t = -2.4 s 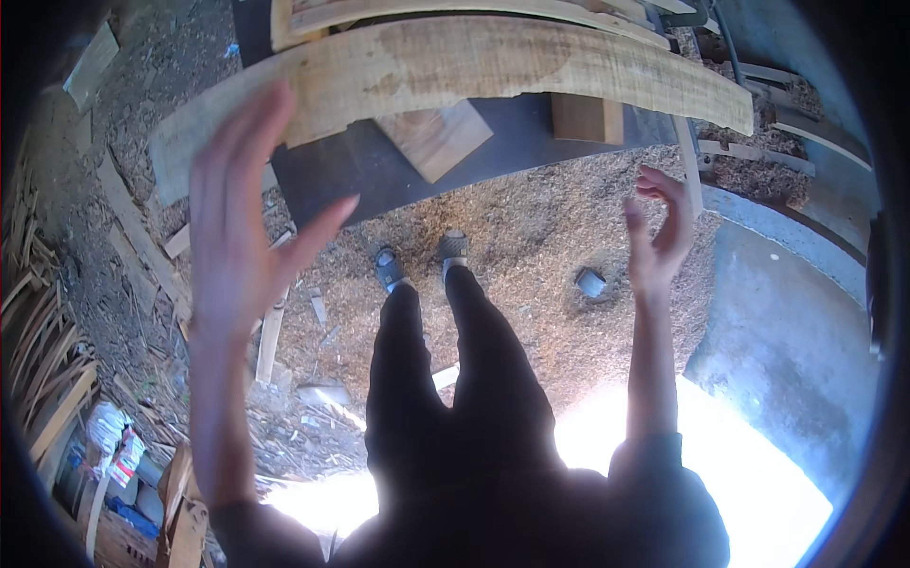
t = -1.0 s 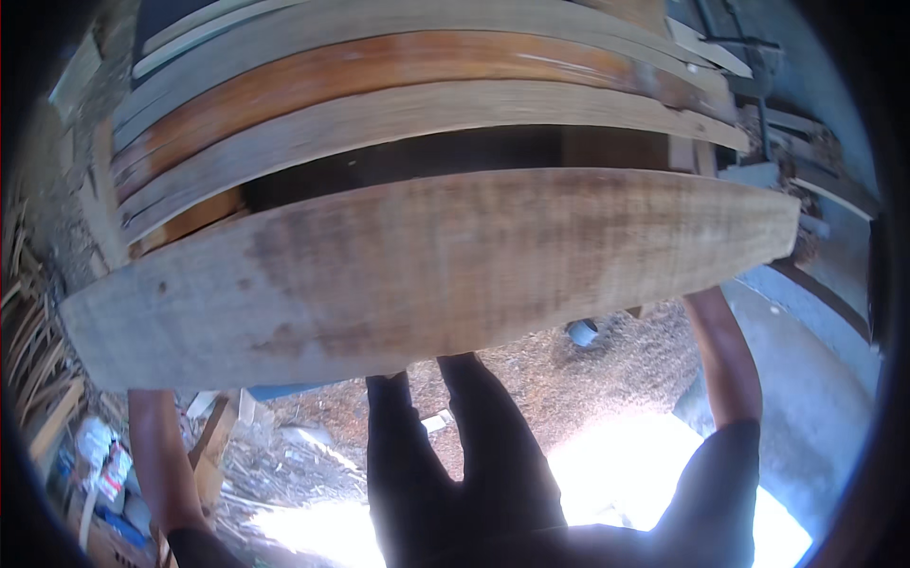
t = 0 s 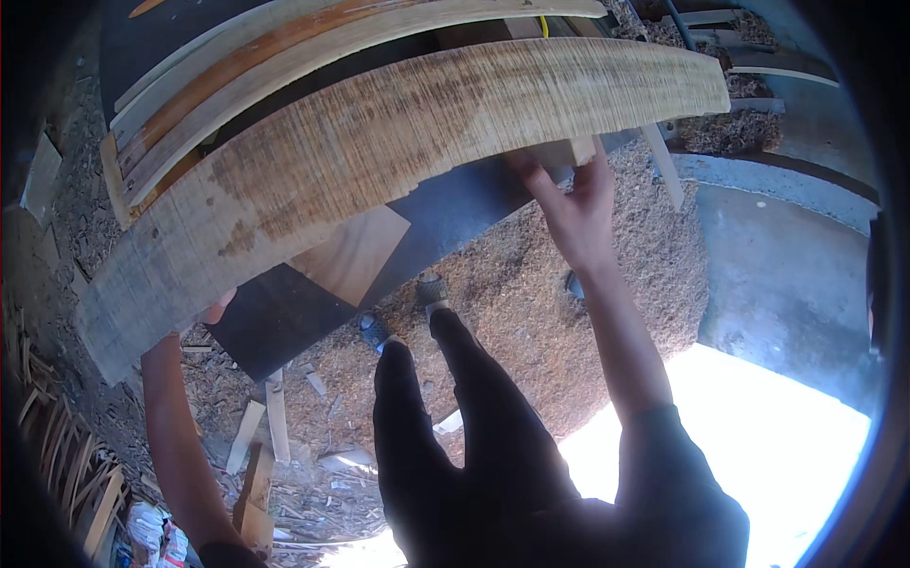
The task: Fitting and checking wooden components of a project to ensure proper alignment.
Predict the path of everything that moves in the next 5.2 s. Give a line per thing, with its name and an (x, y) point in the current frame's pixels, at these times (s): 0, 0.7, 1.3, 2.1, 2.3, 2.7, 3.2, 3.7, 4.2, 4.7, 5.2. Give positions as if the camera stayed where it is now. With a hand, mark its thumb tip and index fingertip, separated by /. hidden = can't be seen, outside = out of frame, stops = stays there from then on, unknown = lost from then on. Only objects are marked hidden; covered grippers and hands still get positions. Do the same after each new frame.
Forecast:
wide thin wooden plank: hidden (376, 120) (359, 193) (361, 204) (372, 201) (360, 223) (369, 215) (377, 216) (356, 183) (350, 164) (351, 153)
right hand: (522, 162)/(550, 120) (584, 188)/(712, 103) (601, 108)/outside (594, 113)/outside (591, 114)/outside (593, 124)/outside (584, 132)/outside (528, 188)/(555, 39) (532, 153)/(498, 97) (524, 161)/(492, 87) (505, 184)/(526, 100)

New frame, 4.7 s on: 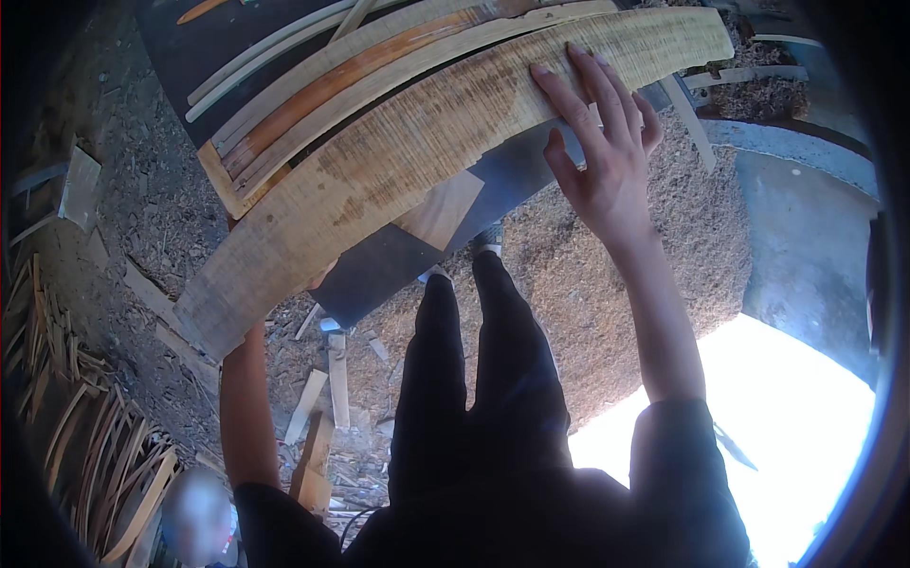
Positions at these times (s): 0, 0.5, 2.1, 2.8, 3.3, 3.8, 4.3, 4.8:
wide thin wooden plank: (419, 138) (417, 129) (487, 108) (487, 108) (442, 130) (342, 336) (664, 567) (666, 479)
square wooden block: hidden hidden hidden hidden hidden hidden (426, 485) (544, 540)
left hand: (307, 267)/(285, 222) (329, 256)/(302, 223) outside/(727, 537) (433, 464)/(385, 424) (363, 378)/(349, 337) (342, 415)/(241, 341) (459, 502)/(419, 405) (574, 556)/(529, 487)
right hand: (571, 131)/(542, 74) (558, 150)/(570, 85) (602, 306)/(598, 303) (585, 225)/(565, 202) (492, 119)/(471, 125) (549, 229)/(518, 221) (731, 364)/(671, 330) (831, 296)/(744, 225)

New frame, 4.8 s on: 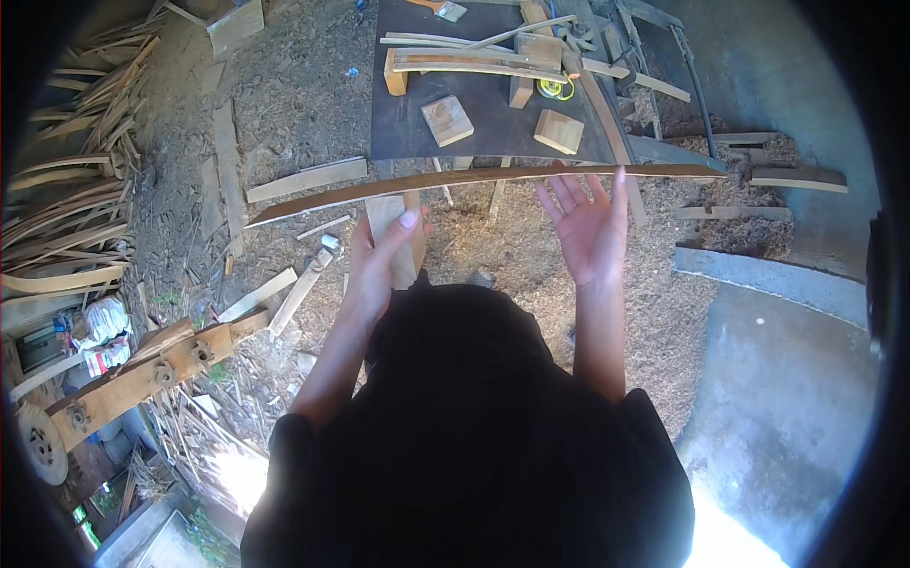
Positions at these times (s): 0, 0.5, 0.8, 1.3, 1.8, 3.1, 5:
wide thin wooden plank: (476, 176) (369, 191) (132, 265) (137, 220) (130, 237) (159, 215) (295, 109)
square wooden block: (394, 239) (313, 281) (194, 250) (178, 237) (226, 221) (269, 199) (312, 233)
left hand: (409, 210)/(412, 198) (235, 289)/(327, 210) (141, 304)/(175, 185) (189, 231)/(180, 199) (256, 239)/(228, 189) (302, 222)/(258, 171) (325, 240)/(319, 221)
right hand: (626, 172)/(591, 169) (593, 115)/(564, 83) (222, 55)/(280, 34) (145, 205)/(100, 174) (255, 186)/(230, 174) (294, 161)/(284, 150) (450, 234)/(461, 230)

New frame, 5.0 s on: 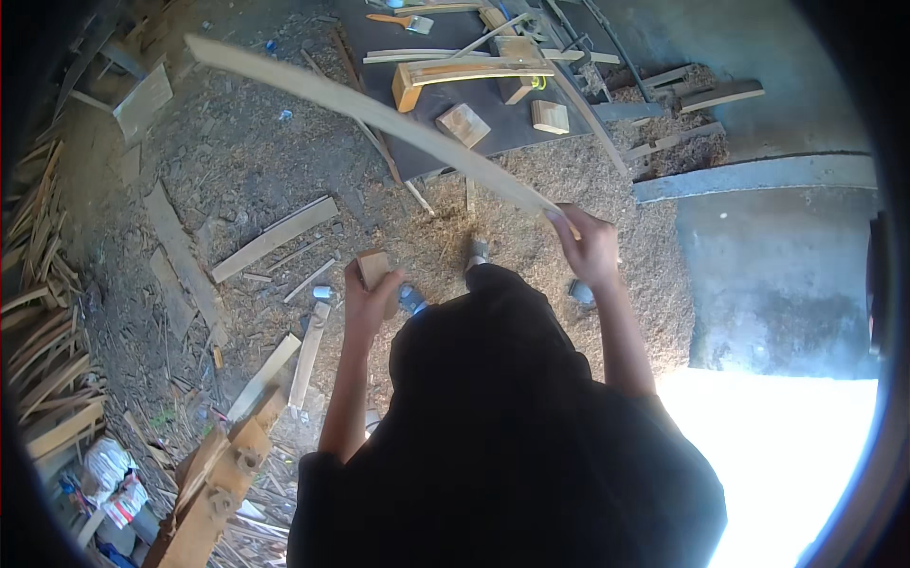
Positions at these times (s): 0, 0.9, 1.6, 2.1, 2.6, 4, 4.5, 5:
wide thin wooden plank: (384, 119) (579, 55) (555, 18) (568, 28) (566, 66) (424, 45) (341, 148) (364, 146)
square wooden block: (375, 270) (406, 45) (429, 56) stops
left hand: (404, 269)/(375, 256) (420, 60)/(401, 32) (573, 23)/(565, 21) (580, 51)/(565, 47) (575, 84)/(561, 84) (415, 50)/(393, 47) (315, 131)/(312, 149) (362, 112)/(309, 145)
right hand: (557, 215)/(559, 211) (608, 103)/(601, 115) (586, 70)/(580, 73) (592, 91)/(594, 84) (585, 123)/(587, 119) (532, 147)/(510, 127) (466, 205)/(433, 176) (463, 219)/(434, 181)

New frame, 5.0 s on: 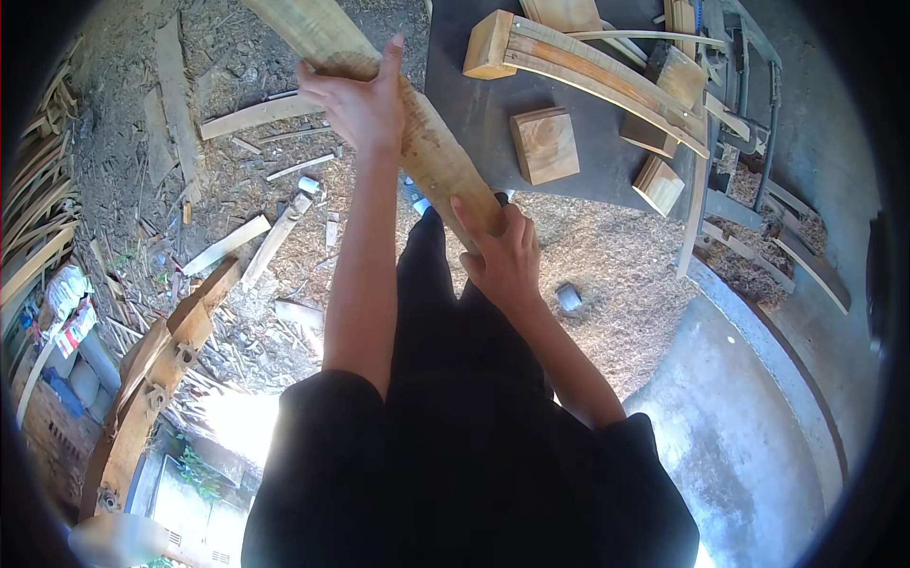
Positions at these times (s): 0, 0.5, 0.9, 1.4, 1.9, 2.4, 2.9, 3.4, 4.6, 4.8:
wide thin wooden plank: (387, 102) (380, 105) (381, 106) (373, 103) (373, 106) (373, 89) (366, 82) (354, 108) outside (749, 59)
left hand: (408, 45)/(311, 67) (403, 49)/(310, 54) (409, 53)/(312, 52) (399, 60)/(305, 56) (401, 63)/(312, 60) (401, 66)/(316, 59) (400, 68)/(322, 59) (391, 79)/(315, 75) unknown
right hand: (474, 252)/(461, 201) (473, 257)/(462, 203) (469, 257)/(460, 204) (462, 259)/(455, 205) (464, 252)/(454, 202) (427, 212)/(443, 186) (430, 182)/(440, 182) (543, 187)/(537, 188) (703, 200)/(760, 145) (746, 185)/(790, 167)

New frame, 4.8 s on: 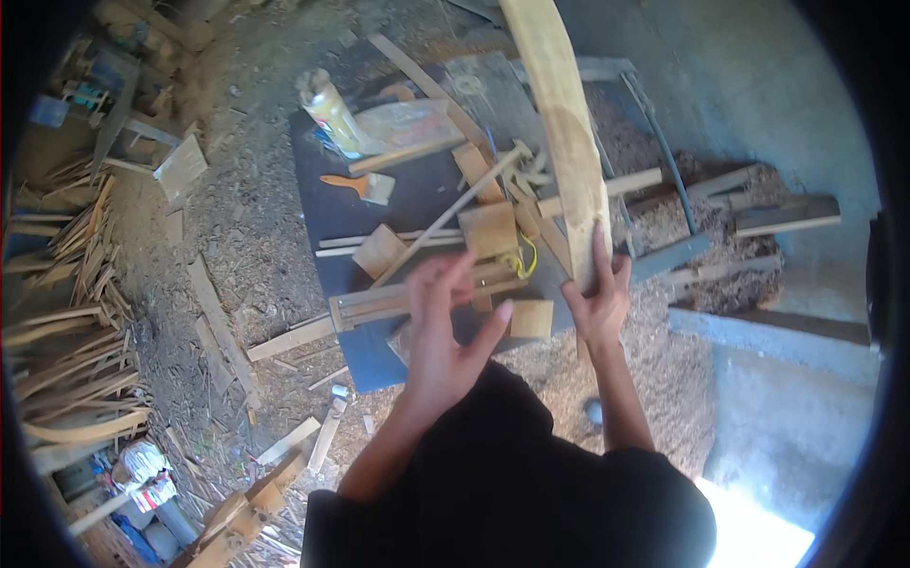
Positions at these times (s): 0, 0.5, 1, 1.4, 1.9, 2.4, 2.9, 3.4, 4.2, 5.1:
wide thin wooden plank: (569, 135) (551, 184) (635, 163) (631, 147) (292, 261) (275, 401) stops
narrow wooden strip: (448, 216) (448, 216) (448, 216) (448, 216) (448, 216) (448, 216) (448, 216) (448, 216) (490, 272) (403, 304)
left hand: (506, 311)/(465, 252) (477, 334)/(459, 302) (497, 350)/(494, 316) (471, 362)/(463, 328) (353, 372)/(327, 346) (325, 448)/(328, 446) (363, 375)/(363, 363) (376, 368)/(368, 354) (381, 334)/(381, 317) (441, 410)/(445, 392)
right hand: (571, 288)/(604, 232) (585, 277)/(602, 232) (641, 246)/(664, 213) (633, 232)/(662, 204) (411, 427)/(395, 345) (412, 445)/(411, 407) (458, 455)/(475, 422) (484, 255)/(476, 235) (500, 282)/(500, 263) (413, 360)/(422, 322)

